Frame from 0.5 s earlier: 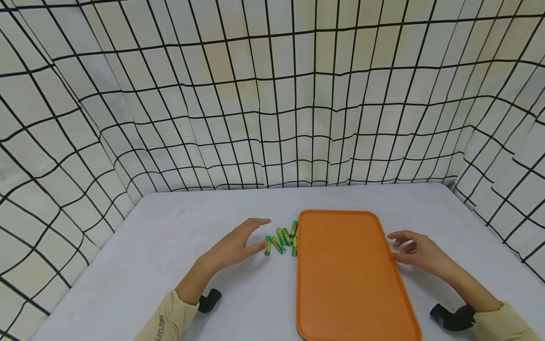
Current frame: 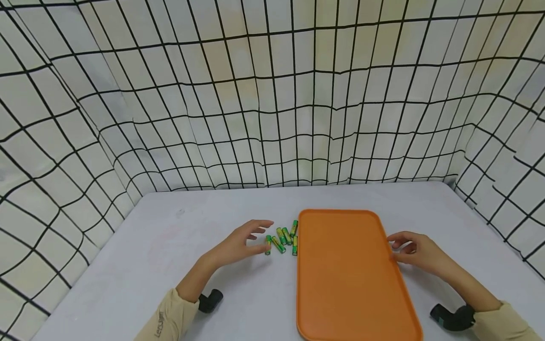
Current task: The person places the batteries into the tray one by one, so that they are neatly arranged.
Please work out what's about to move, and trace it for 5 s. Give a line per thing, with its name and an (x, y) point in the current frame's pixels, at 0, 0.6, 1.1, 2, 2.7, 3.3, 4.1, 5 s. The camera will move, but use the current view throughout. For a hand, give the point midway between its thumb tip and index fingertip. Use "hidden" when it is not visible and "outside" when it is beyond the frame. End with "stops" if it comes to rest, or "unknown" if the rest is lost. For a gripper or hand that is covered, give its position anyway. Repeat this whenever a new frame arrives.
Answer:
green and yellow battery: (268, 244) (268, 244) (268, 244) (268, 245) (267, 245) (267, 242) (282, 237) (311, 233)
left hand: (262, 234) (260, 240) (259, 243) (260, 244) (258, 245) (259, 243) (274, 237) (302, 234)

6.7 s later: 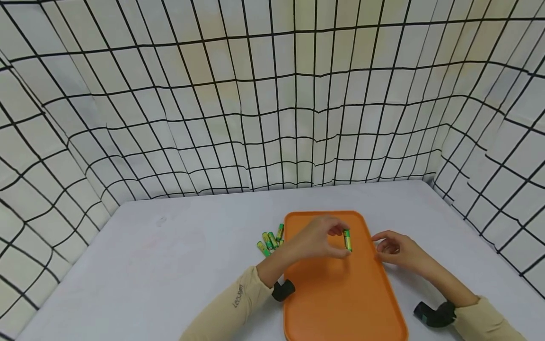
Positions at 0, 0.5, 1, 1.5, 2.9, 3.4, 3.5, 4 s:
green and yellow battery: (347, 241) (356, 243) (364, 244) (369, 242) (367, 241) stops
left hand: (338, 241) (347, 243) (354, 245) (359, 241) stops

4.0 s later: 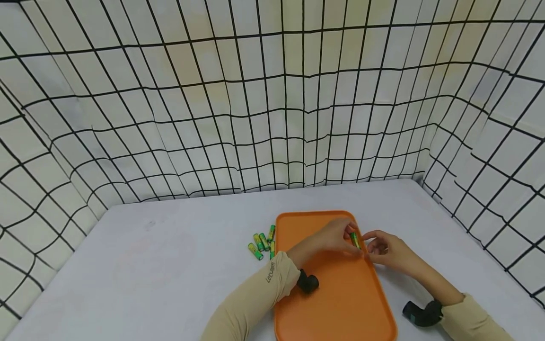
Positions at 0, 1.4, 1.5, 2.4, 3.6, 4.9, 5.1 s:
left hand: (348, 241) (348, 240) (349, 240) (347, 240) (332, 232) (305, 225) (299, 225)

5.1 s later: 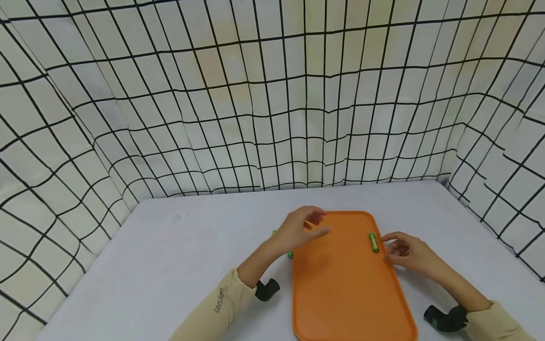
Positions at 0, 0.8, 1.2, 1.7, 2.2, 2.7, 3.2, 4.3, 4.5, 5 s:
green and yellow battery: (274, 246) (274, 246) (274, 246) (274, 246) (274, 246) (274, 246) (274, 246) (275, 246) (279, 242) (283, 238)
left hand: (318, 222) (298, 222) (288, 227) (276, 235) (270, 238) (268, 243) (266, 246) (268, 247) (271, 243) (275, 240)

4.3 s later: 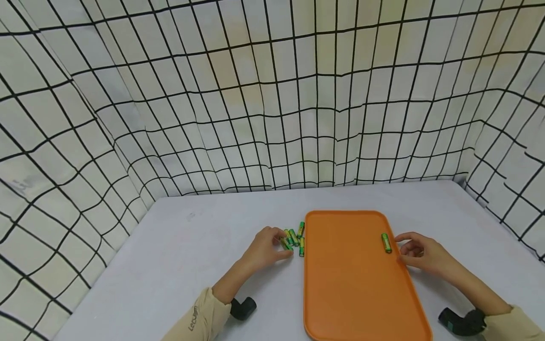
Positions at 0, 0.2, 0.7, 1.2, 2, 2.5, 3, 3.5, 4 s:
green and yellow battery: (286, 244) (290, 241) (294, 237) (301, 235) (315, 231) (329, 229) (342, 229) (353, 228) (364, 231)
left hand: (279, 245) (282, 241) (286, 238) (293, 236) (307, 232) (321, 229) (334, 230) (344, 229) (356, 231)

